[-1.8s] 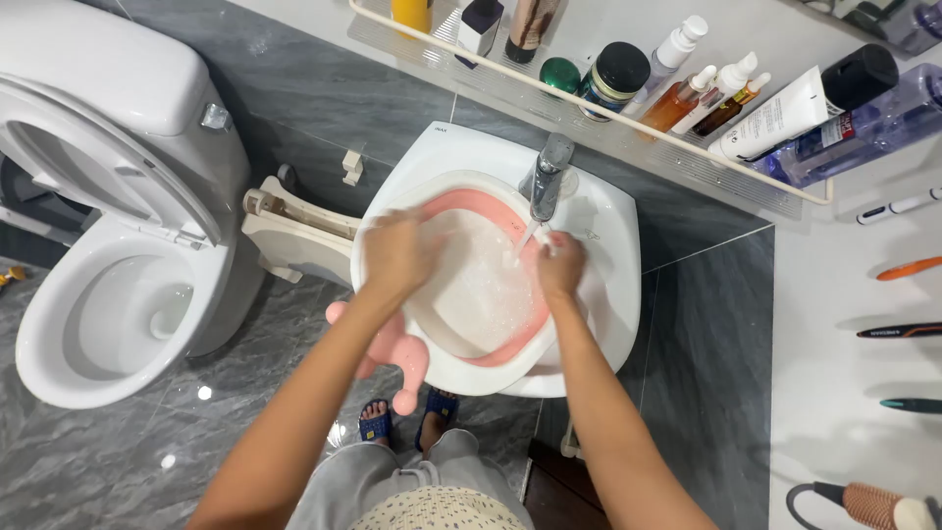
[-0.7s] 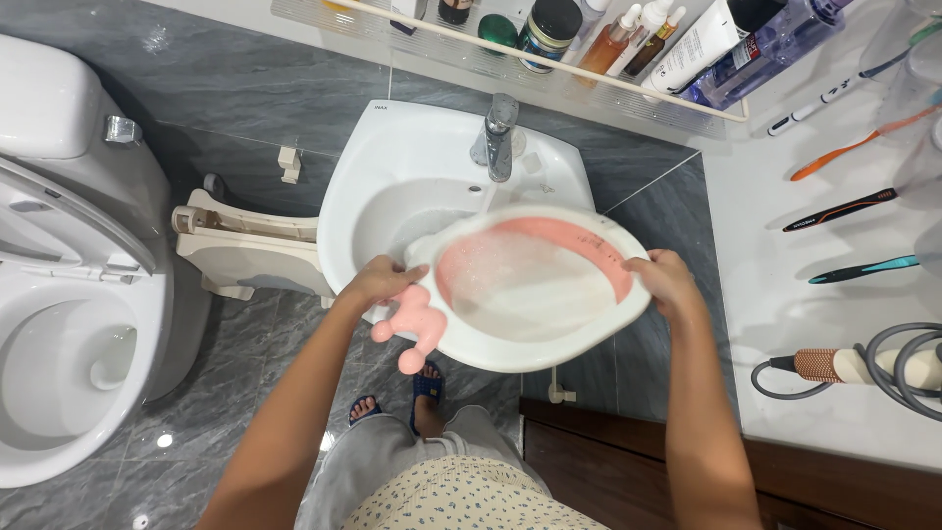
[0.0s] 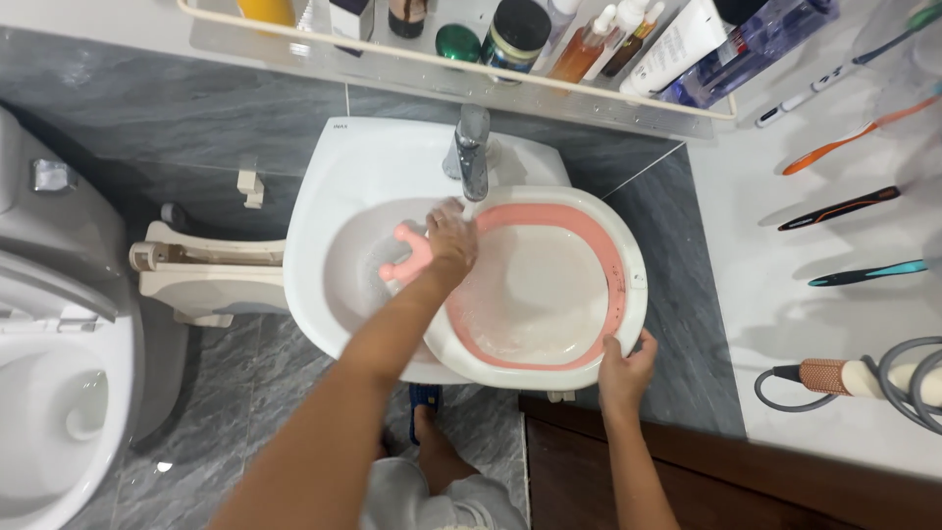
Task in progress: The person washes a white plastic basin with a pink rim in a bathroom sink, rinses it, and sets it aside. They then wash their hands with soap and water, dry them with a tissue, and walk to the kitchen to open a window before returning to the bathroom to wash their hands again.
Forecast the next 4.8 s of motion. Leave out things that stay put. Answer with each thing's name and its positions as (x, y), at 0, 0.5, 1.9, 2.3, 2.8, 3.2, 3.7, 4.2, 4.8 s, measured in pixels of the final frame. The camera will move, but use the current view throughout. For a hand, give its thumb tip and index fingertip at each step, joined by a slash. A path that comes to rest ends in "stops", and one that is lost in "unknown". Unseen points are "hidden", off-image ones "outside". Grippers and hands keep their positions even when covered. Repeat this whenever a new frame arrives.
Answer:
white and pink plastic basin with crown handle: (536, 289) (535, 280) (513, 264) (419, 269) (381, 228) (395, 235) (371, 277) (386, 275) (361, 259)
left hand: (467, 244)/(462, 232) (487, 205)/(489, 176) (390, 228)/(375, 237) (306, 233)/(276, 220) (305, 191)/(273, 169) (347, 357)/(343, 247) (255, 257)/(261, 277) (315, 253)/(299, 269) (287, 265)/(282, 292)
right hand: (609, 338)/(630, 331) (605, 332)/(622, 316) (578, 329)/(598, 321) (508, 325)/(518, 311) (452, 291)/(445, 280) (452, 252)/(448, 234) (448, 214)/(449, 203) (445, 196)/(452, 208) (431, 302)/(460, 275)

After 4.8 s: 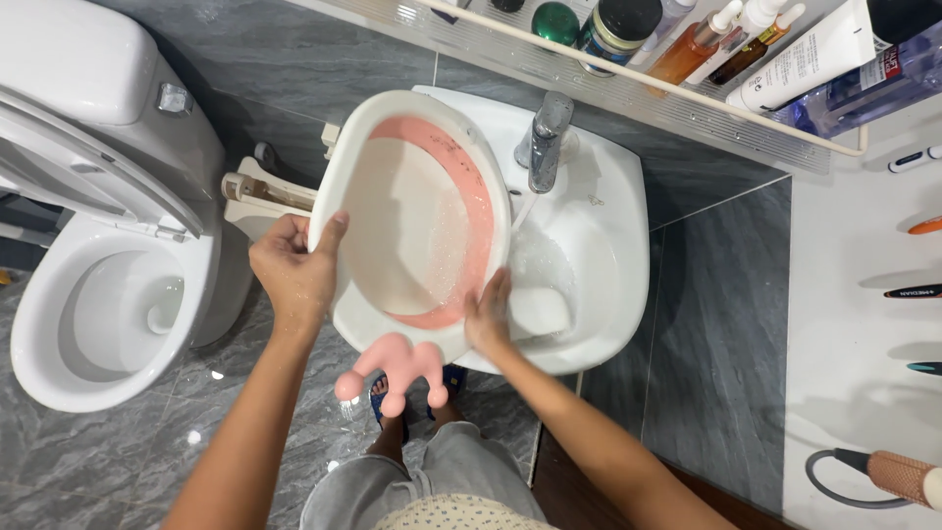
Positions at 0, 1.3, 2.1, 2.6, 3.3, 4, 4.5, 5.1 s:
white and pink plastic basin with crown handle: (412, 228) (429, 255) (400, 239) (435, 240) (449, 247) (492, 274) stops
left hand: (339, 217)/(330, 241) (351, 267)/(348, 282) (338, 296)/(341, 302) (398, 310)/(387, 315) (369, 277)/(348, 246) (542, 261)/(534, 231) (458, 267)/(451, 239) (450, 333)/(464, 294)
right hand: (471, 286)/(506, 266) (516, 193)/(511, 185) (517, 191)/(525, 202) (514, 205)/(519, 206) (535, 235)/(558, 225) (582, 260)/(621, 232) (584, 264)/(615, 240) (585, 258)/(615, 239)

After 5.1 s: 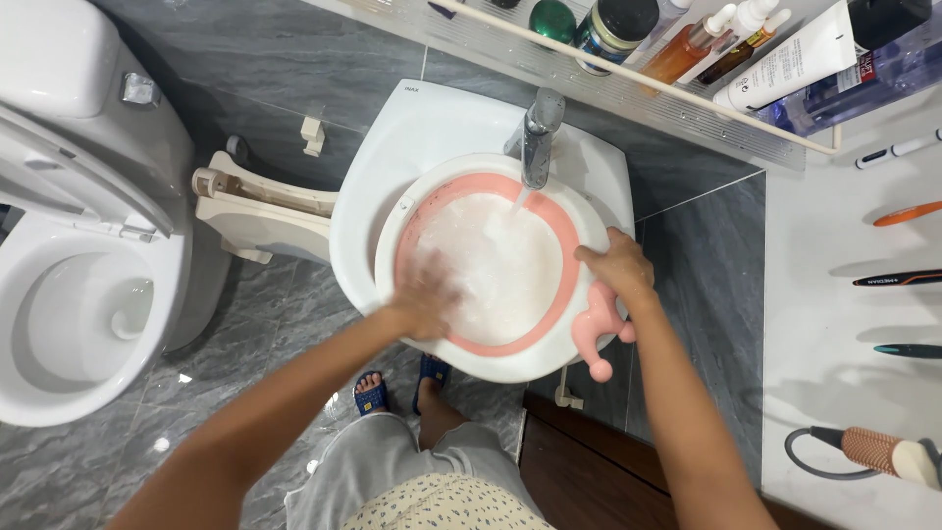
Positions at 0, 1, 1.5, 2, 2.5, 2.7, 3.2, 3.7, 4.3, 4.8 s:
white and pink plastic basin with crown handle: (490, 266) (615, 281) (645, 268) (559, 284) (456, 257) (474, 260) (566, 322) (588, 331) (652, 307) (644, 257)
left hand: (445, 331)/(457, 291) (521, 309)/(510, 307) (537, 276)/(514, 296) (458, 245)/(440, 248) (375, 222)/(344, 200) (383, 238)/(359, 219) (469, 302)/(451, 305) (540, 164)/(563, 113) (440, 243)/(446, 203) (406, 277)/(418, 250)
right hand: (578, 253)/(606, 234) (748, 200)/(749, 175) (891, 142)/(859, 180) (709, 296)/(700, 289) (579, 274)/(573, 276) (595, 271)/(599, 269) (679, 310)/(694, 311) (703, 341)/(708, 363) (772, 325)/(792, 332) (728, 312)/(769, 317)

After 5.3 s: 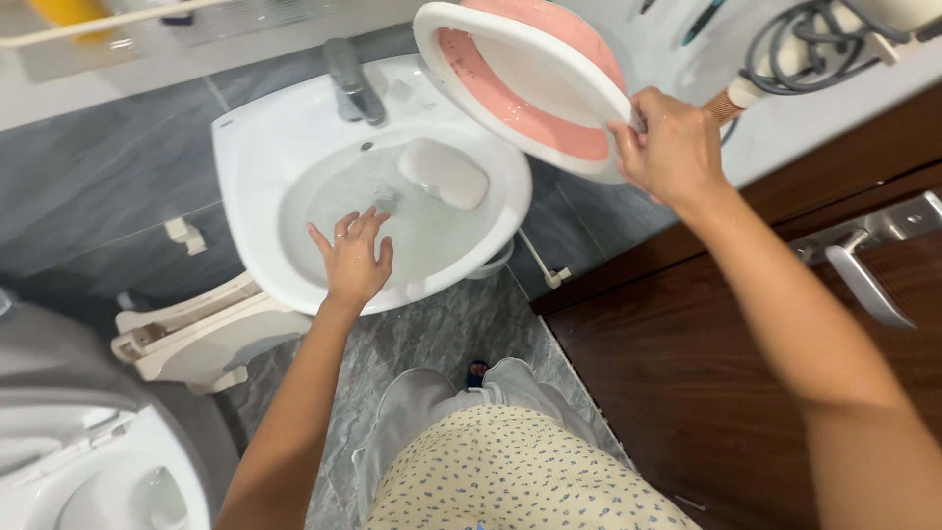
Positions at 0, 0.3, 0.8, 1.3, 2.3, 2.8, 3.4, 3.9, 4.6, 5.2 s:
white and pink plastic basin with crown handle: (527, 88) (617, 156) (553, 227) (515, 185) (524, 227) (527, 245) (511, 249) hidden hidden hidden
white oblong sponge: (443, 174) (443, 174) (443, 174) (443, 174) (443, 174) (443, 174) (443, 174) (403, 204) (423, 216) (423, 224)
left hand: (384, 244)/(384, 220) (414, 239)/(414, 215) (467, 260)/(447, 238) (477, 267)/(440, 245) (481, 282)/(444, 244) (485, 268)/(445, 238) (463, 238)/(418, 227) (410, 213)/(367, 213) (419, 205)/(389, 224) (382, 199)/(381, 226)
right hand: (613, 127)/(635, 122) (663, 179)/(686, 171) (570, 221)/(577, 216) (526, 193)/(531, 189) (501, 238)/(494, 241) (535, 238)/(534, 235) (435, 202)/(428, 151) (432, 238)/(410, 208) (421, 211)/(436, 203) (444, 216)/(441, 219)

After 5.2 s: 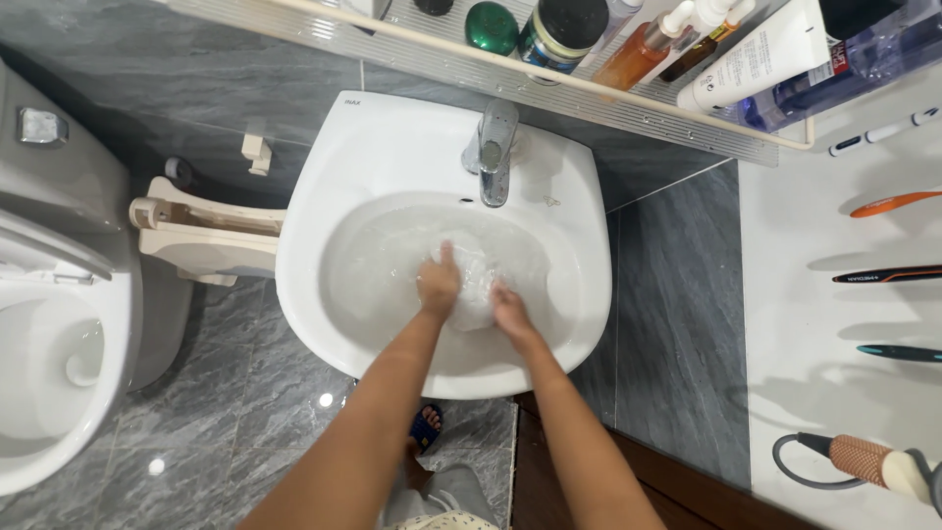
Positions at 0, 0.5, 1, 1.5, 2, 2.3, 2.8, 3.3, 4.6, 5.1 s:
white oblong sponge: (469, 283) (402, 212) (398, 235) (475, 247) (477, 239) (467, 231) (457, 216) (470, 235) (465, 225) (571, 264)
left hand: (449, 239)/(432, 256) (406, 194)/(370, 185) (390, 208)/(369, 214) (472, 215)/(452, 215) (478, 205)/(468, 210) (490, 220)/(447, 201) (462, 212)/(425, 187) (444, 220)/(437, 246) (461, 228)/(420, 200) (494, 208)/(484, 173)
right hand: (494, 289)/(490, 285) (454, 289)/(455, 257) (496, 221)/(501, 209) (477, 148)/(494, 85) (487, 139)/(493, 105) (520, 185)/(546, 163) (493, 196)/(484, 206) (464, 264)/(485, 237) (501, 226)/(509, 203) (598, 289)/(621, 255)

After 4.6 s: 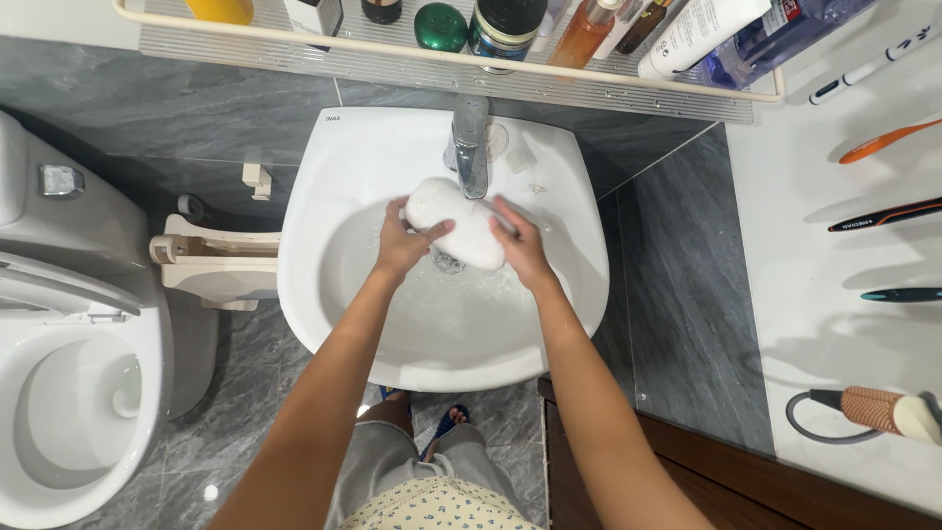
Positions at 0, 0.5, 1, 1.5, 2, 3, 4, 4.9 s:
white oblong sponge: (458, 224) (568, 251) (674, 274) (548, 322) hidden hidden hidden hidden
chrome faucet lever: (471, 119) (471, 119) (468, 123) (465, 139) (465, 139) (473, 141) stops
left hand: (450, 227)/(411, 205) (476, 203)/(460, 169) (473, 199)/(460, 142) (487, 298)/(481, 260) (420, 302)/(420, 293) (466, 155)/(472, 117) (464, 199)/(465, 207) (454, 211)/(454, 217)
right hand: (489, 220)/(496, 197) (590, 269)/(610, 233) (675, 296)/(714, 285) (565, 314)/(553, 317) (600, 325)/(614, 316) (442, 211)/(438, 213) (467, 215)/(448, 216) (460, 220)/(461, 215)

